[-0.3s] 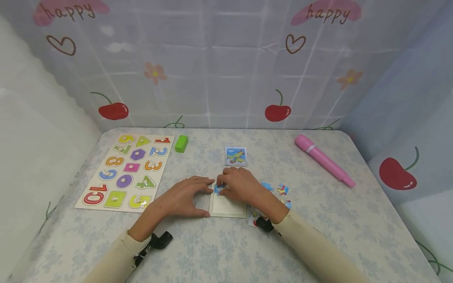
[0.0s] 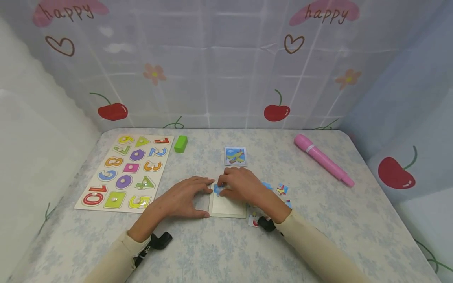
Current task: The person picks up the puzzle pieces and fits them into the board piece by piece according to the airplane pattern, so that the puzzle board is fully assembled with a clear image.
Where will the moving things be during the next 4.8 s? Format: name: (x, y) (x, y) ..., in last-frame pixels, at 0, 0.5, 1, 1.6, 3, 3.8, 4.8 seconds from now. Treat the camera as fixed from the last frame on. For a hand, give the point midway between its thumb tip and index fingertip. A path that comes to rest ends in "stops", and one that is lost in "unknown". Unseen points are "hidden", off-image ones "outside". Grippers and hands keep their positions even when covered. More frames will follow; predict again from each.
blue sky edge jigsaw piece: (267, 186) (267, 186) (267, 186) (265, 186) (247, 183) (230, 187) (228, 188)
right hand: (222, 191) (240, 186) (258, 184) (267, 186) (250, 184) (232, 189) (229, 190)

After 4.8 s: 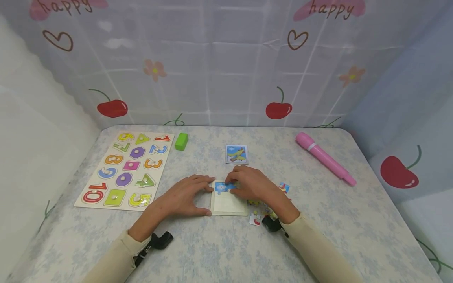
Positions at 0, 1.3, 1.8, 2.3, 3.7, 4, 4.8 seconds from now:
corner jigsaw piece with red airplane tail: (285, 187) (285, 187) (285, 187) (286, 188) (266, 182) (260, 182) (241, 186)
right hand: (230, 189) (261, 184) (276, 185) (283, 189) (267, 183) (259, 184) (241, 188)

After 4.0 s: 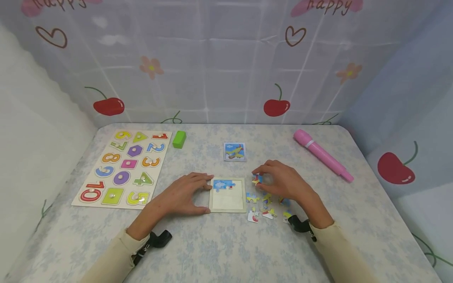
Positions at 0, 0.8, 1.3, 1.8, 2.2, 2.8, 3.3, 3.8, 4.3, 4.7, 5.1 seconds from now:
corner jigsaw piece with red airplane tail: (258, 180) (239, 184) stops
blue and yellow airplane nose jigsaw piece: (253, 198) (253, 198) (253, 198) (253, 198) (253, 198) (253, 198) (253, 198) (248, 195) (235, 194) (226, 194) (222, 194)
right hand: (257, 182) (240, 186) (238, 188) (238, 190) (244, 188) (255, 200) (255, 200) (251, 197) (238, 194) (228, 195) (223, 196)

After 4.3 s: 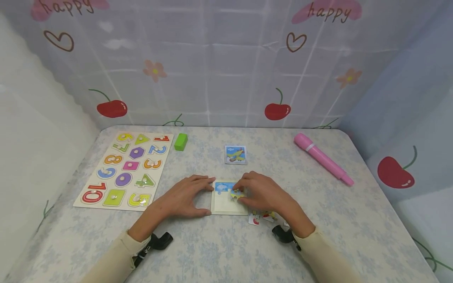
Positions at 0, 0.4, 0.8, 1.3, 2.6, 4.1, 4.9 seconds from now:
blue and yellow airplane nose jigsaw piece: (236, 197) (227, 197) (223, 197) stops
yellow airplane body jigsaw piece: hidden hidden hidden hidden hidden (267, 198) (239, 196)
right hand: (239, 197) (229, 198) (224, 198) (222, 199) (255, 194) (265, 202) (240, 199)

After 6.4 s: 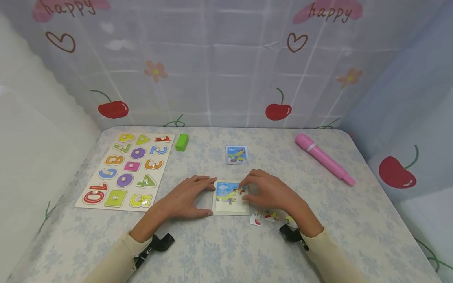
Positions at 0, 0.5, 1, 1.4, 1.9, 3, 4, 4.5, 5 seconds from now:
blue edge jigsaw piece with yellow patch: hidden hidden (288, 204) (286, 203) (284, 202) (253, 198) (241, 197) stops
right hand: (244, 195) (267, 194) (282, 200) (286, 205) (284, 203) (255, 200) (241, 200) (241, 201) (246, 198)

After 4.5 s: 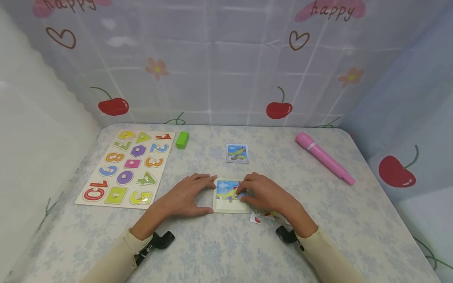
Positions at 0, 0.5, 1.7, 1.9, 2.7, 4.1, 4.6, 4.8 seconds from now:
white corner jigsaw piece with red patch: (256, 217) (256, 217) (256, 217) (257, 216) (235, 207) (223, 204) stops
right hand: (242, 199) (247, 197) (257, 218) (257, 216) (236, 208) (223, 207) (224, 207) (225, 210)

